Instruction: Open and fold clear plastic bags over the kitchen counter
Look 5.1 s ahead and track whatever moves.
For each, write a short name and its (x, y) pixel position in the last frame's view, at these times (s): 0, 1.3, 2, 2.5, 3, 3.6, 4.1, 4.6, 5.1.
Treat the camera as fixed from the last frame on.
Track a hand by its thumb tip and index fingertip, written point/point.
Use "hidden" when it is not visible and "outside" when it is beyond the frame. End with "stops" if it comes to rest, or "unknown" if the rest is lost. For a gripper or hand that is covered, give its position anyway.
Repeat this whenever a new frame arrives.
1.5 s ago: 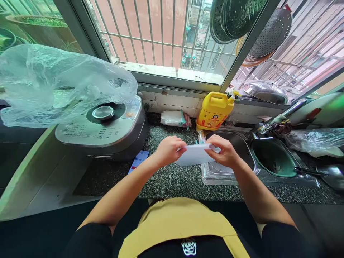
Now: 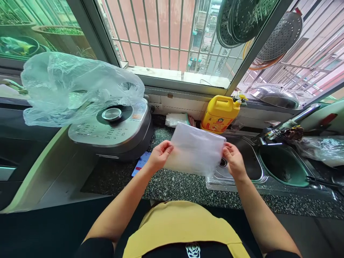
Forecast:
translucent plastic bag: (195, 150) (184, 160) (183, 167) (182, 168) (186, 168) (188, 162) (195, 160) (190, 154) (187, 154)
left hand: (175, 147)/(172, 152) (174, 158)/(173, 155) (182, 160)/(183, 163) (166, 152)/(166, 154) (163, 156)/(170, 154) (172, 155)/(173, 153) (187, 150)/(185, 154) (182, 145)/(182, 148) (173, 147)/(172, 151)
right hand: (224, 148)/(224, 144) (202, 155)/(201, 153) (189, 164)/(194, 167) (192, 167)/(193, 172) (196, 169)/(197, 169) (199, 164)/(199, 165) (203, 162)/(202, 155) (196, 157)/(194, 153) (203, 148)/(202, 147)

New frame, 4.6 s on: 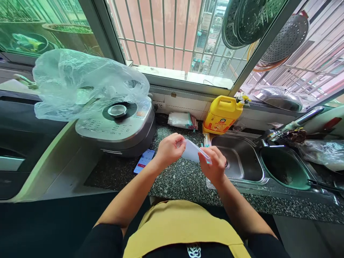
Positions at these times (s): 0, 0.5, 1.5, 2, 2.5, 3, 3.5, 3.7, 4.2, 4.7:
translucent plastic bag: (192, 151) (190, 152) (183, 145) (186, 155) (191, 147) (189, 151) (186, 167) (178, 178) (161, 167) (162, 164)
left hand: (184, 143)/(185, 146) (176, 144)/(175, 148) (175, 152)/(175, 153) (172, 143)/(171, 145) (182, 151)/(184, 150) (187, 158)/(186, 153) (183, 163)/(186, 162) (181, 164)/(181, 166) (162, 157)/(162, 161) (164, 166)/(165, 158)
right hand: (198, 155)/(197, 150) (205, 146)/(204, 145) (192, 155)/(195, 155) (196, 154)/(199, 151) (192, 155)/(196, 160) (185, 170)/(187, 154) (185, 163)/(186, 161) (180, 163)/(184, 167) (169, 161)/(170, 161) (170, 163)/(166, 160)

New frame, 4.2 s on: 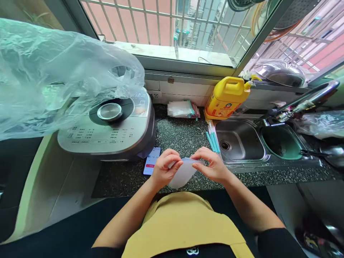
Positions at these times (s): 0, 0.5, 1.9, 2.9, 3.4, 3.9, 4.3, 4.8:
translucent plastic bag: (183, 173) (185, 170) (208, 157) (213, 158) (211, 158) (213, 151) (213, 154) (204, 148)
left hand: (182, 162)/(182, 165) (187, 172)/(187, 163) (208, 141)/(206, 146) (211, 150)/(205, 144) (219, 153)/(208, 158) (202, 162)/(199, 164) (210, 156)/(207, 143) (210, 135)/(204, 136)
right hand: (191, 164)/(190, 163) (193, 167)/(189, 165) (214, 164)/(219, 169) (219, 150)/(212, 150) (218, 139)/(222, 145) (226, 130)/(232, 136) (217, 137)/(223, 142) (204, 159)/(201, 163)

